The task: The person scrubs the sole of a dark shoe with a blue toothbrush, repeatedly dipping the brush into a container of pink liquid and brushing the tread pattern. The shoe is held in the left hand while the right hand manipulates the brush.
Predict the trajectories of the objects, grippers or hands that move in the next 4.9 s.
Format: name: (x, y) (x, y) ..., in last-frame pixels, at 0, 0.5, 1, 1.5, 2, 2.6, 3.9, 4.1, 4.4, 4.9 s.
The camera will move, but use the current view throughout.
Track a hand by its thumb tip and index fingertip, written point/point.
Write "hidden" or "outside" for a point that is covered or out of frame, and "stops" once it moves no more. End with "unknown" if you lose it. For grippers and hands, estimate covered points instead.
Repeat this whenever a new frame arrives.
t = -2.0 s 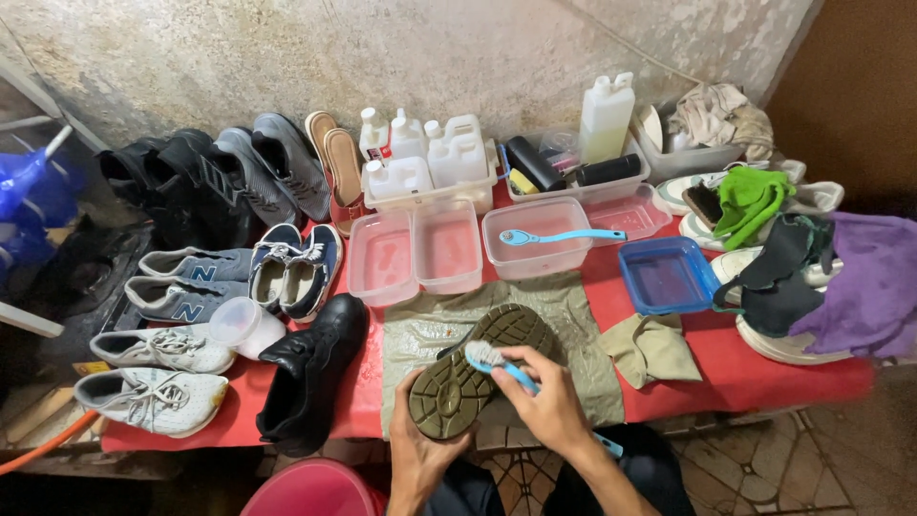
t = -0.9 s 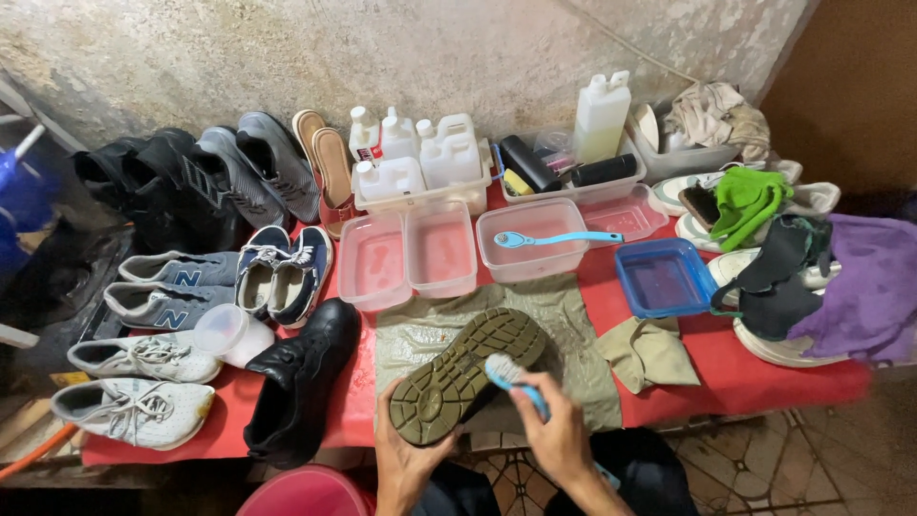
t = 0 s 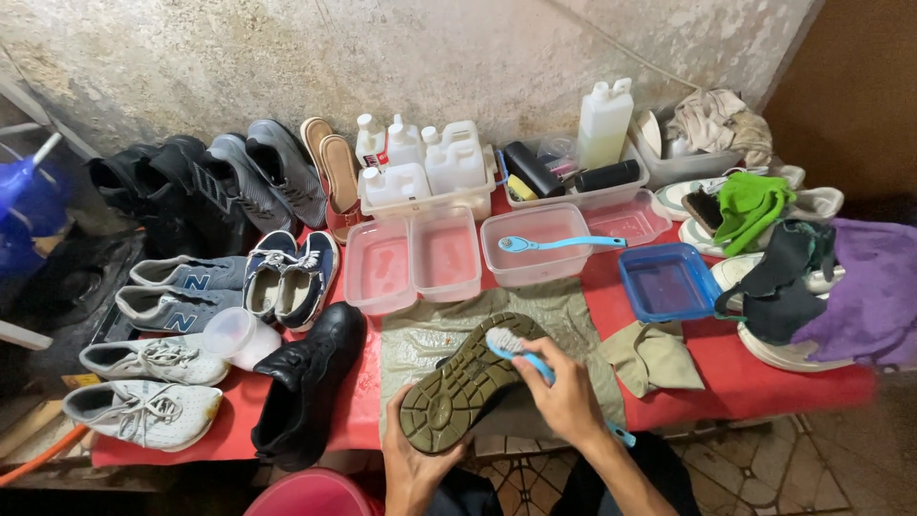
dark shoe with olive sole: (467, 380) (464, 381) (465, 384) (477, 394) (472, 383) (470, 364) (473, 362) (472, 363) (477, 356) (480, 360)
blue brush with white bristles: (549, 376) (554, 365) (538, 363) (506, 303) (480, 270) (560, 364) (493, 356) (513, 372) (518, 405) (492, 394)
left hand: (469, 438)/(415, 383) (468, 437)/(415, 383) (468, 438)/(415, 382) (480, 447)/(425, 398) (467, 447)/(414, 383) (472, 414)/(413, 356) (470, 416)/(429, 356) (470, 410)/(427, 352) (465, 412)/(425, 352) (471, 420)/(428, 363)
right hand: (516, 363)/(520, 353) (515, 353)/(517, 345) (503, 345)/(506, 337) (482, 287)/(485, 286) (448, 262)/(449, 260) (535, 346)/(537, 329) (454, 336)/(460, 318) (474, 352)/(480, 336) (480, 387)/(483, 362) (449, 375)/(451, 348)

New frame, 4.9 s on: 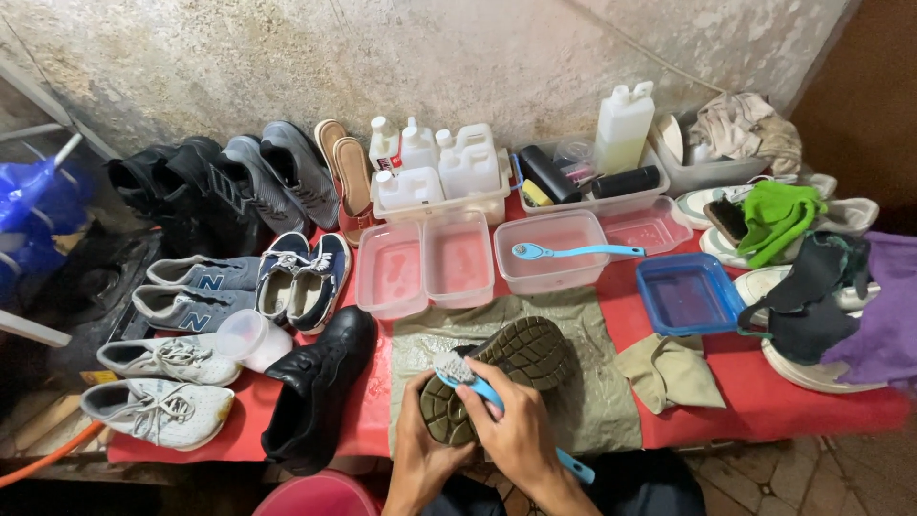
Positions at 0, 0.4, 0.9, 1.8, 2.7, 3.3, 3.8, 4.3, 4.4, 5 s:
dark shoe with olive sole: (493, 373) (495, 371) (496, 369) (492, 374) (483, 393) (486, 373) (495, 372) (496, 372) (495, 371) (484, 379)
blue brush with white bristles: (504, 409) (527, 414) (511, 424) (538, 418) (494, 275) (579, 384) (532, 422) (537, 405) (536, 404) (557, 389)
left hand: (482, 434)/(439, 373) (481, 429)/(445, 365) (484, 430)/(443, 366) (474, 434)/(435, 371) (476, 436)/(432, 392) (483, 427)/(438, 368) (480, 429)/(441, 354) (487, 425)/(450, 364) stops
right hand: (461, 389)/(463, 359) (490, 391)/(494, 365) (470, 403)/(474, 375) (500, 397)/(507, 383) (453, 268)/(460, 256) (551, 365)/(555, 347) (492, 410)/(490, 380) (488, 401)/(480, 369) (487, 398)/(481, 368) (515, 379)/(513, 352)

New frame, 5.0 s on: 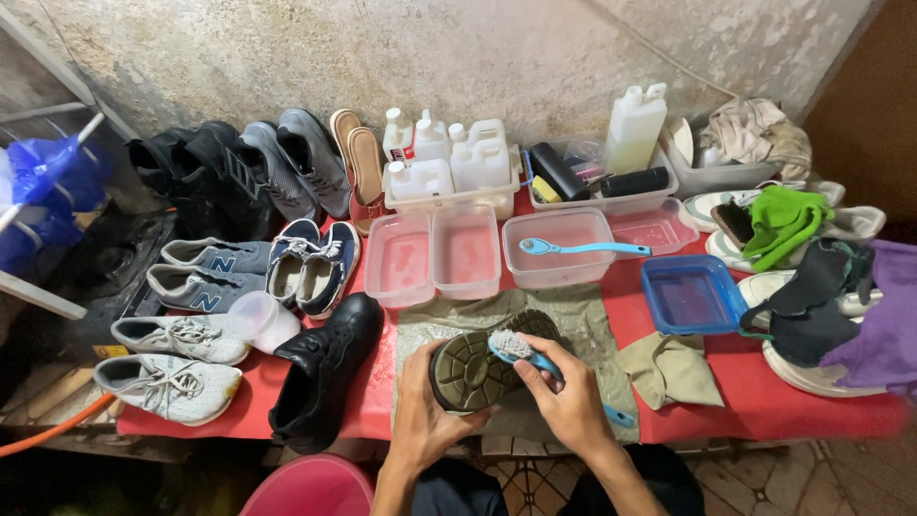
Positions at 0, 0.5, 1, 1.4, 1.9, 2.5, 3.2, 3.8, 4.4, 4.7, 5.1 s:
dark shoe with olive sole: (489, 363) (480, 367) (478, 382) (476, 378) (485, 367) (489, 375) stops
blue brush with white bristles: (559, 376) (552, 392) (523, 274) (506, 259) (575, 370) (568, 361) (579, 364) (565, 350) (580, 386) (584, 391) (574, 388)
left hand: (495, 412)/(453, 343) (478, 421)/(416, 345) (475, 444)/(420, 380) (471, 430)/(415, 375) (478, 422)/(433, 358) (472, 436)/(441, 367) (465, 443)/(440, 370) stops
right hand: (518, 364)/(518, 339) (520, 374)/(528, 355) (492, 267)/(494, 255) (465, 256)/(474, 242) (542, 352)/(547, 334) (528, 341)/(530, 320) (537, 349)/(540, 327) (529, 331)/(534, 315) (537, 375)/(536, 352) (543, 380)/(542, 356) (528, 380)/(528, 349)

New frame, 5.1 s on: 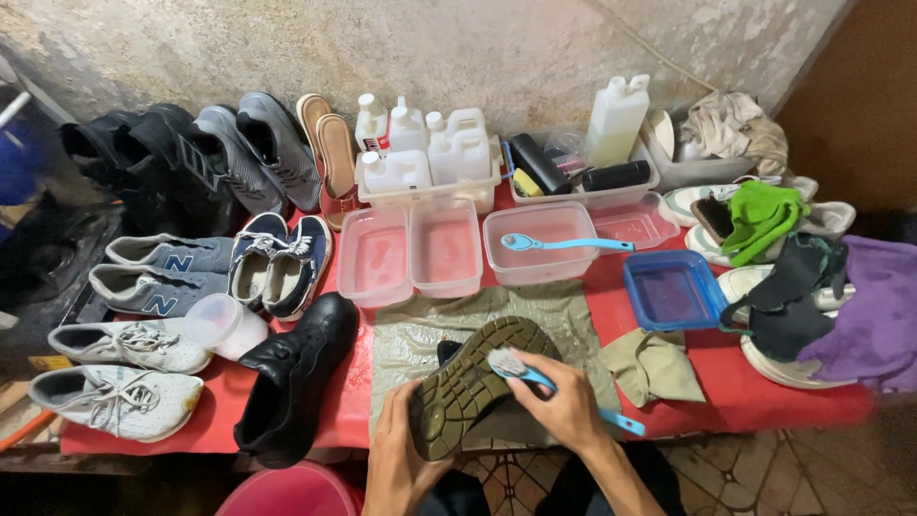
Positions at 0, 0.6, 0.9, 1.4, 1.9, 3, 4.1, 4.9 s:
dark shoe with olive sole: (474, 380) (469, 379) (473, 379) (475, 360) (485, 363) (478, 359) stops
blue brush with white bristles: (560, 390) (540, 377) (543, 381) (588, 385) (558, 405) (542, 410) (510, 409) (499, 394)
left hand: (455, 457)/(422, 380) (458, 447)/(420, 377) (458, 447)/(424, 378) (434, 428)/(416, 350) (444, 428)/(430, 352) (444, 424)/(425, 348) stops
right hand: (513, 383)/(513, 351) (495, 363)/(498, 335) (500, 365)/(503, 337) (552, 362)/(562, 341) (518, 383)/(524, 361) (501, 390)/(509, 364) (464, 394)/(472, 364) (452, 378)/(462, 351)

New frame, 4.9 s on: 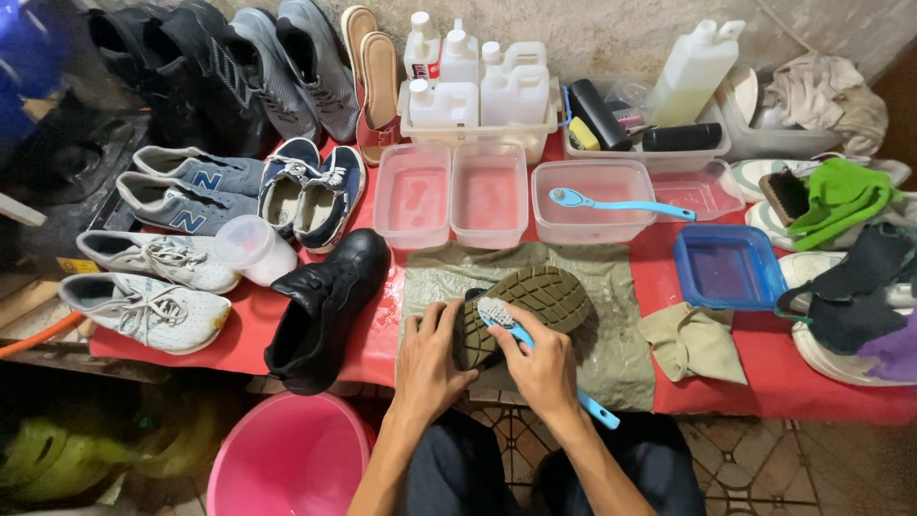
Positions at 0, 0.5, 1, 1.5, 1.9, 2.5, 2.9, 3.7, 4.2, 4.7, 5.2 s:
dark shoe with olive sole: (521, 311) (516, 310) (517, 311) (518, 311) (517, 316) (518, 312) (518, 310) (522, 310) (521, 310) (516, 324) (496, 307)
blue brush with white bristles: (539, 351) (552, 354) (547, 355) (532, 361) (542, 375) (537, 370) (539, 376) (549, 376) (543, 382) (532, 209) (550, 294)
left hand: (477, 377)/(459, 300) (476, 375)/(457, 296) (478, 377)/(458, 301) (477, 376)/(458, 302) (481, 379)/(461, 306) (481, 374)/(460, 302) (480, 374)/(460, 300) (480, 376)/(462, 299) (482, 379)/(461, 301) (485, 389)/(459, 303) (500, 342)/(451, 254)
right hand: (492, 329)/(504, 303) (510, 330)/(523, 301) (509, 328)/(522, 304) (489, 339)/(500, 313) (501, 353)/(512, 326) (497, 345)/(507, 316) (496, 356)/(507, 328) (505, 356)/(517, 325) (502, 358)/(511, 325) (503, 196)/(513, 207) (500, 278)/(500, 260)

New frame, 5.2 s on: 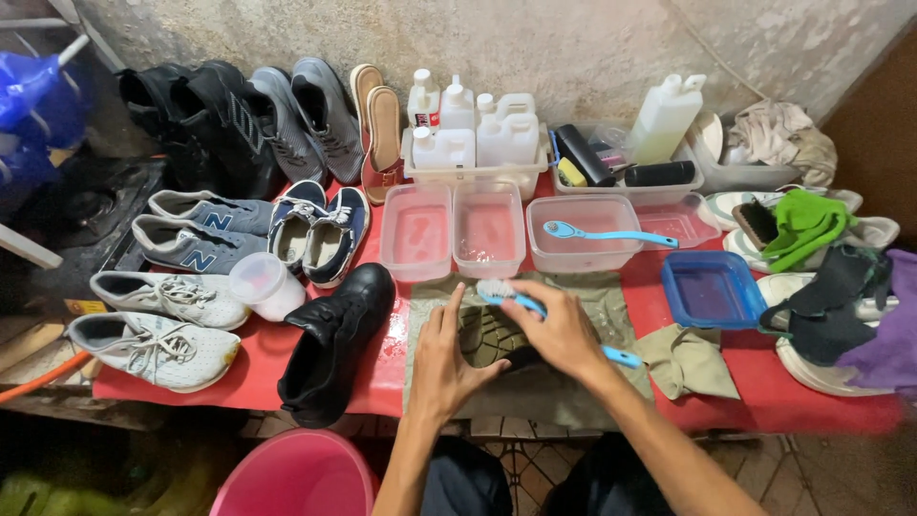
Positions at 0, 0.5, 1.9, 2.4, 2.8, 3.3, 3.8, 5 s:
dark shoe with olive sole: (502, 331) (535, 321) (539, 330) (526, 332) (521, 335) (520, 330) (522, 331) (518, 337)
blue brush with white bristles: (552, 317) (556, 374) (572, 394) (570, 379) (566, 367) (558, 393) (542, 386) (572, 341)
left hand: (507, 365)/(458, 283) (508, 370)/(469, 284) (509, 381)/(470, 300) (506, 387)/(461, 310) stops
right hand: (504, 304)/(503, 287) (513, 352)/(517, 331) (535, 382)/(536, 351) (531, 363)/(536, 338) (526, 345)/(533, 326) (520, 369)/(525, 349) (503, 365)/(507, 345) (534, 319)/(540, 305)

